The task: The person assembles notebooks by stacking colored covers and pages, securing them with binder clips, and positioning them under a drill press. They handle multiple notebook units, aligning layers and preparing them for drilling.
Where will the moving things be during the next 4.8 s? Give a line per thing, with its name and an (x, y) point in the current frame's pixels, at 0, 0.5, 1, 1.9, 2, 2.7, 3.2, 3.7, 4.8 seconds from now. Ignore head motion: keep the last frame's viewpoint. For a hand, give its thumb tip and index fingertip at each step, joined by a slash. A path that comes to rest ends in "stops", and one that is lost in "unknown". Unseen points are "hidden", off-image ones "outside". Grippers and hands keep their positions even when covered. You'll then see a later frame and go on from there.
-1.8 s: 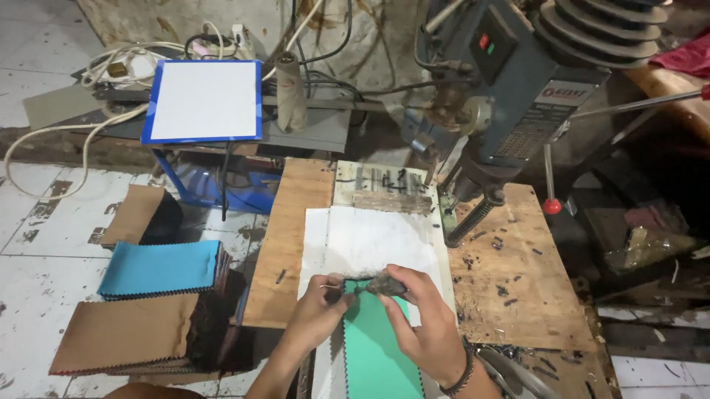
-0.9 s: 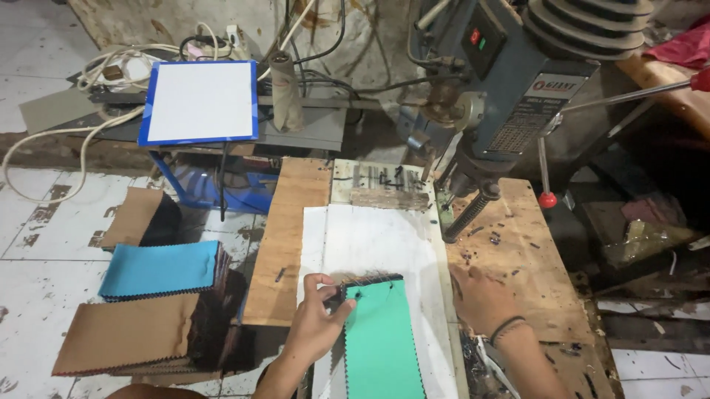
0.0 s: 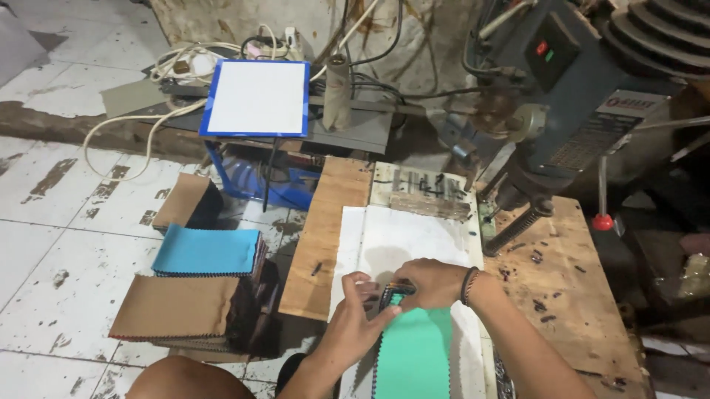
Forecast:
blue and green fabric swatch stack: (414, 355) (419, 344) (386, 304) (417, 325) (420, 325) (418, 330) (420, 328) (417, 329) (412, 333)
left hand: (399, 309)/(370, 282) (414, 381)/(390, 355) (384, 356)/(388, 333) (414, 358)/(391, 316) (422, 365)/(397, 319) (418, 343)/(377, 322) (423, 335)/(380, 305) (363, 396)/(366, 394) outside/(382, 392)
right hand: (397, 308)/(404, 300) (417, 303)/(405, 278) (433, 274)/(419, 249) (448, 331)/(453, 301) (449, 334)/(453, 304) (453, 359)/(453, 332) (455, 395)/(460, 357) (416, 398)/(414, 369) outside/(412, 371)

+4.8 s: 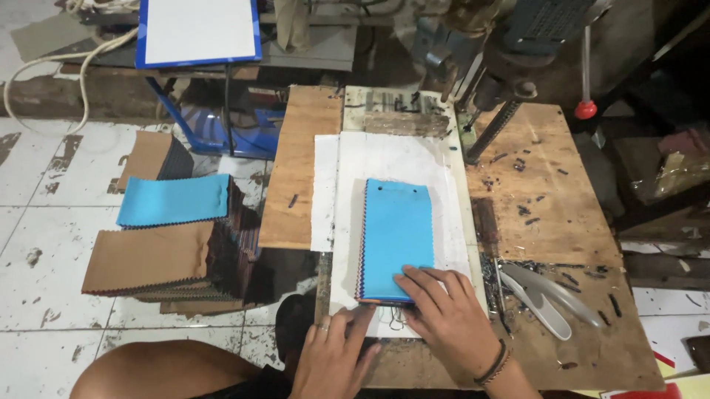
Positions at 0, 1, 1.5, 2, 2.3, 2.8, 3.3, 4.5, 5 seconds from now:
blue and green fabric swatch stack: (396, 242) (395, 247) (399, 251) (399, 251) (403, 251) (414, 251) (405, 251) (402, 257) (403, 259)
binder clip: (396, 317) (396, 317) (396, 317) (396, 317) (396, 317) (405, 318) (407, 325) hidden (413, 331)
left hand: (379, 347)/(372, 304) (361, 326)/(354, 296) (388, 324)/(361, 267) (390, 327)/(363, 270) (383, 262)/(364, 263) (421, 250)/(366, 248) (378, 258)/(356, 238) (432, 249)/(421, 208) (435, 252)/(425, 209)
right hand: (403, 310)/(398, 276) (413, 319)/(404, 287) (465, 283)/(481, 240) (450, 268)/(454, 239) (444, 280)/(437, 257) (467, 284)/(456, 267) (477, 256)/(462, 222) unknown

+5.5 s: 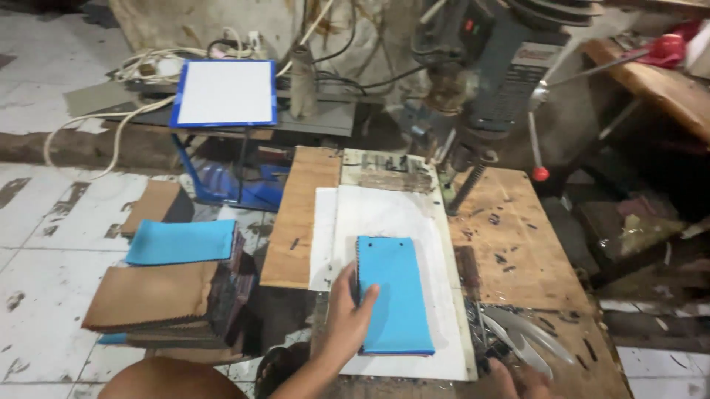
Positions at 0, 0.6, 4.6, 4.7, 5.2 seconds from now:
blue and green fabric swatch stack: (394, 295) (393, 297) (309, 193) stops
binder clip: (451, 364) (499, 360) stops
left hand: (374, 286)/(357, 267) (382, 286)/(375, 293) outside outside (80, 321)/(90, 292)
right hand: (495, 368)/(509, 360) (407, 300)/(425, 302) (282, 388)/(300, 385) (279, 396)/(295, 388) (197, 300)/(205, 297)

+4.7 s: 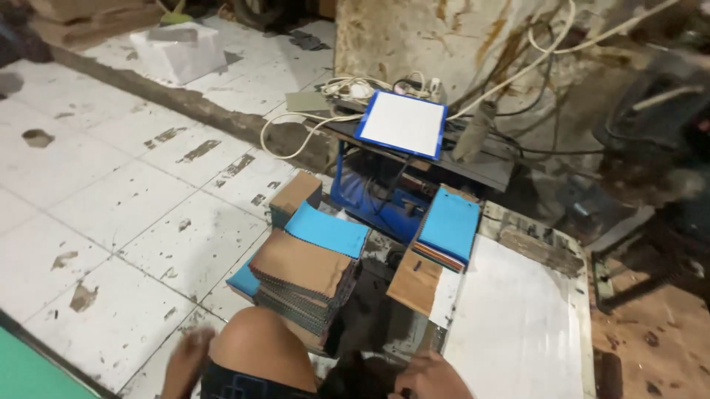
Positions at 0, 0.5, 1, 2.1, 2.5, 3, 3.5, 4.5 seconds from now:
brown fabric swatch stack: (301, 265) (303, 265) (302, 263) (495, 365) (515, 371) (510, 369) stops
left hand: (207, 329)/(210, 332) (256, 259)/(265, 241) (266, 256)/(264, 241) (484, 382)/(483, 360) (478, 385)/(465, 348) outside/(490, 397) outside/(495, 395) outside/(481, 397)
right hand: (384, 398)/(397, 398) (340, 281)/(341, 281) (328, 266)/(334, 282) (522, 287)/(514, 292) outside/(561, 387) outside outside outside

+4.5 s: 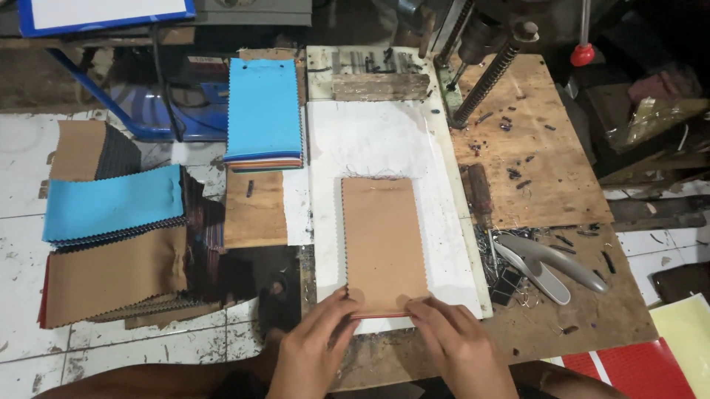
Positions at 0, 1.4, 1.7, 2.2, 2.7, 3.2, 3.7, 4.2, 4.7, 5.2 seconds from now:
brown fabric swatch stack: (383, 246) (374, 248) (356, 248) (395, 255) (408, 264) (403, 255) (397, 249) (378, 240) (372, 230) (379, 235)
gray stapler: (545, 265) (545, 265) (530, 248) (467, 208) (391, 209) (381, 198) (374, 192) (375, 194) (376, 191) (380, 197)
left hand: (358, 326)/(355, 307) (341, 326)/(357, 314) (340, 318)/(340, 311) (401, 327)/(420, 322) (345, 206)/(344, 190) (351, 205)/(341, 200) (349, 200)/(343, 198) (351, 201)/(346, 199) (351, 197)/(347, 193) (349, 193)/(353, 192)
right hand: (417, 322)/(411, 303) (425, 320)/(420, 300) (522, 253)/(534, 229) (457, 220)/(463, 194) (392, 218)/(386, 193) (383, 210)/(380, 190) (376, 200)/(376, 189) (381, 209)/(379, 188) (383, 201)/(383, 189) (389, 222)/(376, 183)

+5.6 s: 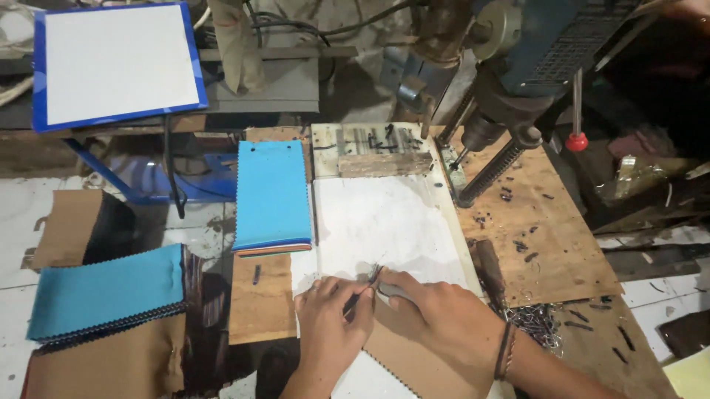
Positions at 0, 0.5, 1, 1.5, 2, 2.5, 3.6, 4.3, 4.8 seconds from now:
brown fabric swatch stack: (419, 352) (413, 351) (421, 352) (421, 357) (418, 343) (415, 341) (409, 310) (413, 272) (413, 272)
gray stapler: (399, 292) (400, 294) (407, 311) (403, 312) (464, 288) (563, 310) (592, 364) hidden hidden
left hand: (367, 296)/(370, 294) (369, 293)/(367, 294) (370, 303)/(368, 307) (368, 300)/(367, 303) (371, 302)/(368, 295) (377, 374)/(382, 351) outside outside/(175, 377) (121, 330)/(100, 316)
right hand: (393, 305)/(378, 272) (403, 314)/(386, 282) (399, 315)/(383, 284) (400, 317)/(383, 282) (456, 284)/(438, 257) (548, 299)/(548, 282) outside/(445, 388) (235, 377)/(238, 343) (154, 281)/(186, 263)

